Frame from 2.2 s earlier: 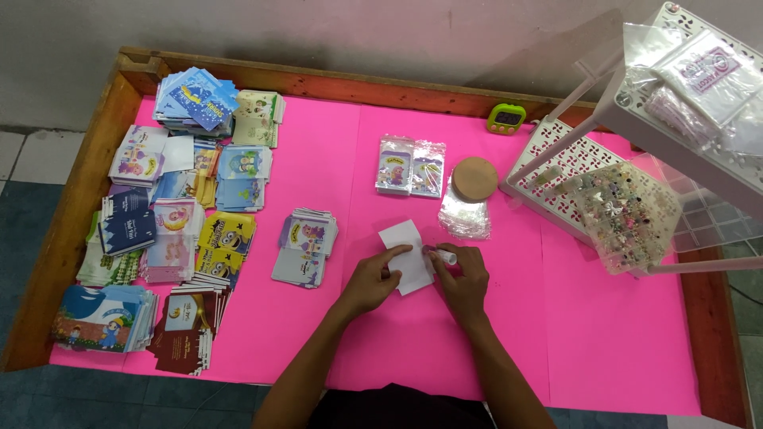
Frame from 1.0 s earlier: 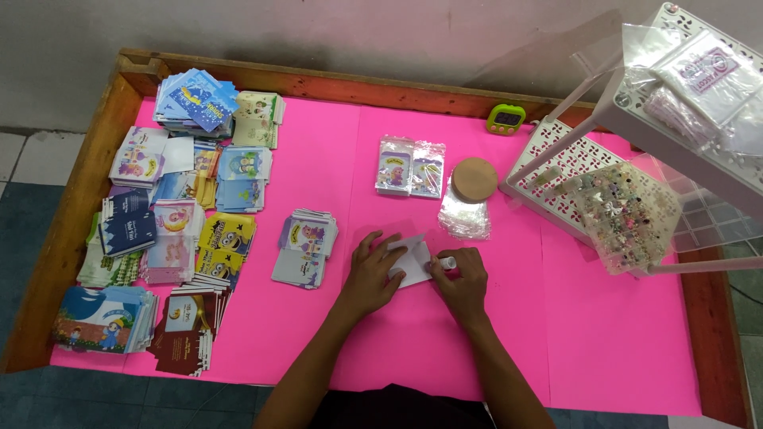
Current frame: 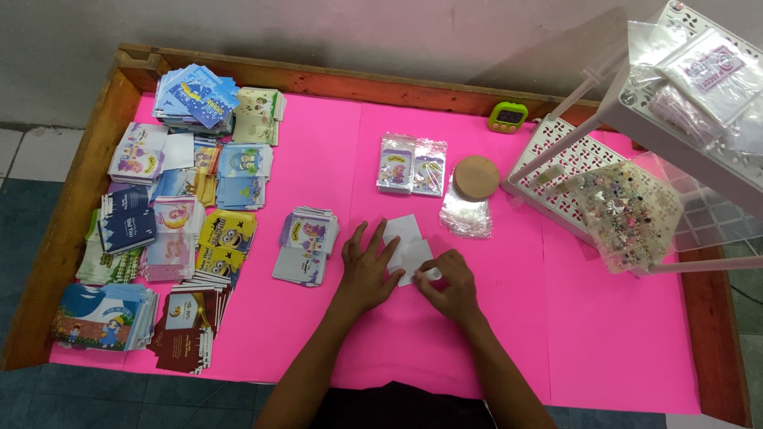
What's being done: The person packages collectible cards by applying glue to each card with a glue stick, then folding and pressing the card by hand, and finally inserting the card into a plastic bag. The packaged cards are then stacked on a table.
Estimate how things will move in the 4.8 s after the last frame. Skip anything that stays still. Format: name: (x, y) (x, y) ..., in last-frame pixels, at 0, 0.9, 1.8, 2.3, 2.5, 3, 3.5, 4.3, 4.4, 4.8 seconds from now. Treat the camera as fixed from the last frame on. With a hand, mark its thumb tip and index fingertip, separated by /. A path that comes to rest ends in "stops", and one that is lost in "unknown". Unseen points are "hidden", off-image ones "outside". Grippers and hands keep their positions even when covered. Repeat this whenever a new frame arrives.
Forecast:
glue stick: (430, 274) (446, 253) (423, 278) (417, 281) (433, 272) (450, 244) (510, 229) stops
left hand: (403, 269)/(398, 241) (403, 269)/(397, 239) (396, 263)/(400, 243) (393, 263)/(400, 242) (393, 262)/(399, 243) (414, 288)/(409, 260) (410, 275)/(403, 273) (406, 276)/(400, 271) (405, 275)/(399, 273) (398, 283)/(392, 281)
right hand: (418, 270)/(421, 271) (434, 249)/(439, 246) (411, 275)/(414, 274) (404, 280)/(406, 275) (422, 269)/(426, 268) (443, 248)/(452, 239) (495, 233)/(513, 222) (447, 264)/(442, 258) (415, 277)/(416, 265) (417, 288)/(415, 281)

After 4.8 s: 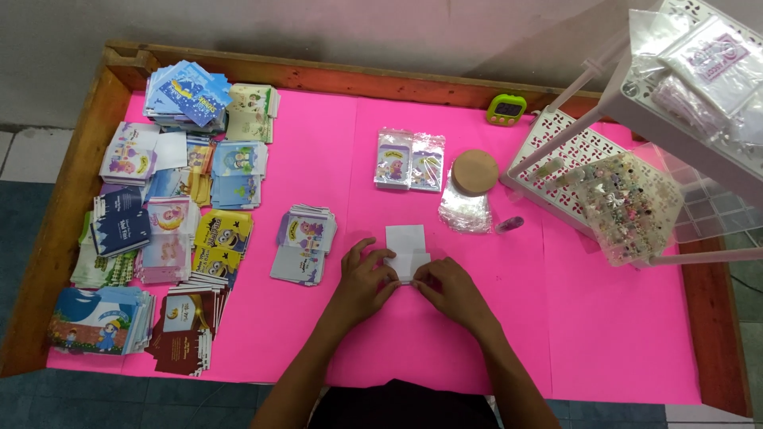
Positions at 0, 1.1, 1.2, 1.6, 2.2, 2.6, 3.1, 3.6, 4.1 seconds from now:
printed paper card with white back: (408, 253) (407, 254) (406, 255) (408, 254) (407, 253) (407, 252) (407, 255) (394, 257) (411, 281)
left hand: (400, 281)/(394, 279) (389, 286)/(394, 276) (388, 286)/(393, 276) (396, 288)/(400, 289) (392, 286)/(396, 289) (395, 286)/(400, 285) (404, 298)/(404, 284) (425, 311)/(420, 286) (415, 291)/(406, 260)
right hand: (419, 285)/(417, 279) (418, 287)/(431, 291) (424, 286)/(436, 291) (432, 284)/(443, 289) (428, 284)/(437, 290) (411, 284)/(422, 290) (439, 275)/(448, 272) (417, 260)/(420, 253) (423, 267)/(409, 256)

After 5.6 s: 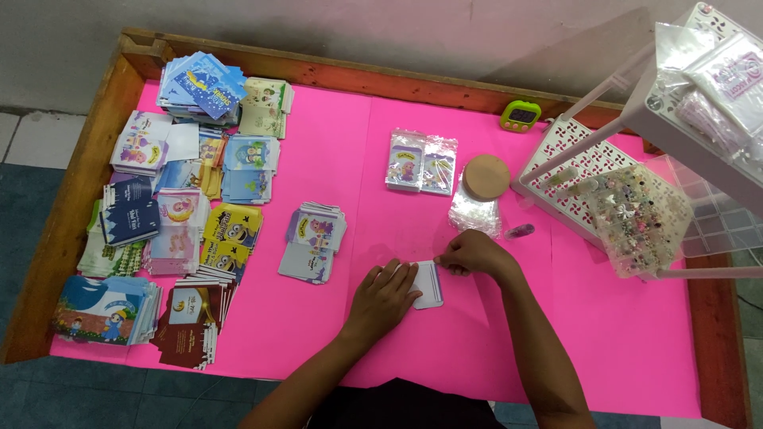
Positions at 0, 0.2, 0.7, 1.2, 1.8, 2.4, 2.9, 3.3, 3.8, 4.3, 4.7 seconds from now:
printed paper card with white back: (423, 284) (424, 283) (422, 284) (426, 284) (423, 285) (411, 275) (416, 282) (420, 273) stops
left hand: (419, 289)/(415, 266) (419, 289)/(415, 267) (419, 289)/(414, 268) (416, 286)/(418, 267) (415, 292)/(420, 275) (407, 278)/(399, 255) (408, 276)/(411, 251) (413, 279)/(415, 257) (415, 283)/(415, 272) (418, 283)/(415, 268) (427, 281)/(412, 256)
right hand: (443, 263)/(450, 269) (442, 258)/(451, 265) (437, 262)/(444, 268) (429, 262)/(438, 268) (439, 268)/(441, 259) (432, 304)/(435, 295) (427, 285)/(427, 264) (437, 270)/(432, 260) (458, 269)/(445, 255) (420, 251)/(424, 262) (418, 252)/(422, 260)

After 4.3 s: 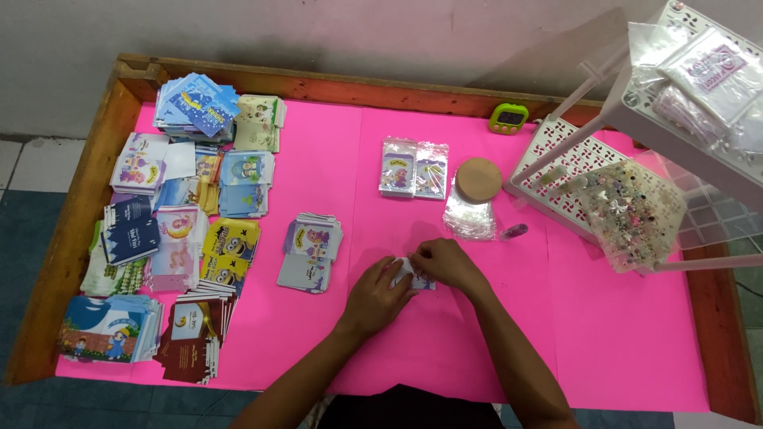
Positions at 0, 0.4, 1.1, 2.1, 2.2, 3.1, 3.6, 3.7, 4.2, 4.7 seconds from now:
printed paper card with white back: (414, 274) (415, 275) (416, 272) (417, 273) (416, 272) (411, 260) stops
left hand: (413, 289)/(409, 274) (422, 286)/(406, 262) (411, 278)/(404, 262) (406, 274)/(406, 253) (406, 274)/(406, 253) (399, 268)/(402, 254) (394, 265)/(400, 254) (393, 266)/(399, 254) stops
right hand: (414, 257)/(418, 268) (412, 258)/(417, 266) (426, 258)/(433, 264) (433, 263)/(435, 253) (427, 276)/(428, 253) (438, 285)/(425, 273) (404, 275)/(417, 285) (405, 275)/(418, 284) (433, 278)/(441, 287) (422, 251)/(433, 260)

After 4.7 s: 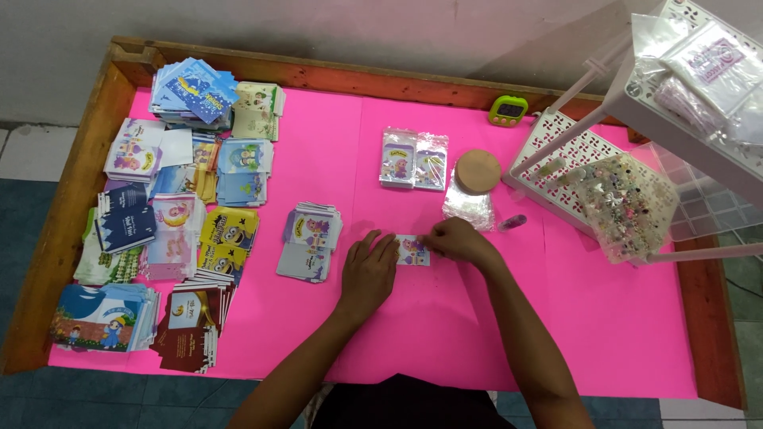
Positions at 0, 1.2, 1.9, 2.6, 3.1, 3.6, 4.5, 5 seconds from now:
printed paper card with white back: (411, 250) (411, 252) (417, 253) (411, 258) (425, 236) (429, 261) (421, 279) (408, 266)
left hand: (395, 254)/(398, 243) (393, 257)/(400, 241) (412, 266)/(405, 245) (405, 260)/(408, 251) (418, 245)/(414, 240) (424, 252)/(424, 245) (420, 250)/(418, 256) (399, 238)/(403, 245)
right hand: (425, 243)/(435, 252) (416, 239)/(427, 249) (434, 248)/(438, 234) (418, 255)/(427, 231) (429, 244)/(435, 243) (434, 245)/(426, 246) (425, 258)/(420, 266) (424, 261)/(424, 272)

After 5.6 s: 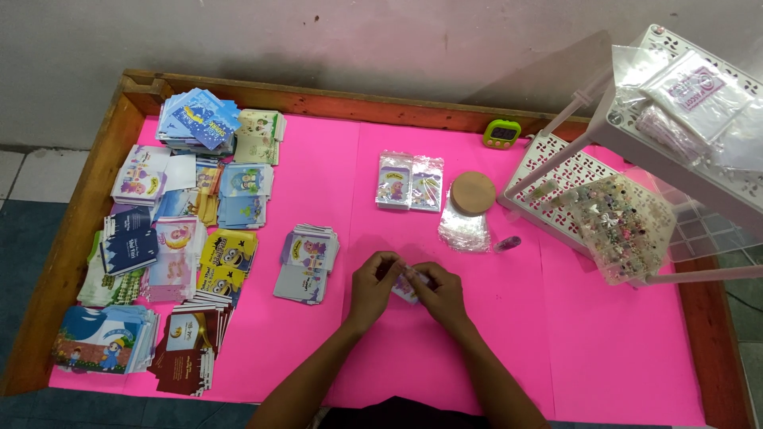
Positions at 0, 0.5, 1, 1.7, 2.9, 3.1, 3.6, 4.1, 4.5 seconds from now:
printed paper card with white back: (407, 285) (416, 276) (412, 289) (411, 289) (408, 292) (408, 292) (411, 291) (424, 274) (435, 262)
small clear plastic bag: hidden hidden hidden (463, 223) (404, 255) (384, 243) (373, 248) stops
left hand: (403, 262)/(403, 262) (403, 268)/(402, 259) (408, 275)/(404, 268) (405, 275)/(404, 267) (403, 262)/(405, 251) (384, 254)/(395, 242) (362, 245)/(374, 241) (367, 249)/(365, 237) (381, 251)/(366, 235)
right hand: (409, 276)/(409, 274) (415, 265)/(416, 266) (452, 222)/(452, 215) (447, 227)/(449, 220) (408, 264)/(404, 256) (404, 271)/(401, 260) (404, 290)/(422, 268) (419, 270)/(429, 255) (434, 260)/(445, 245)

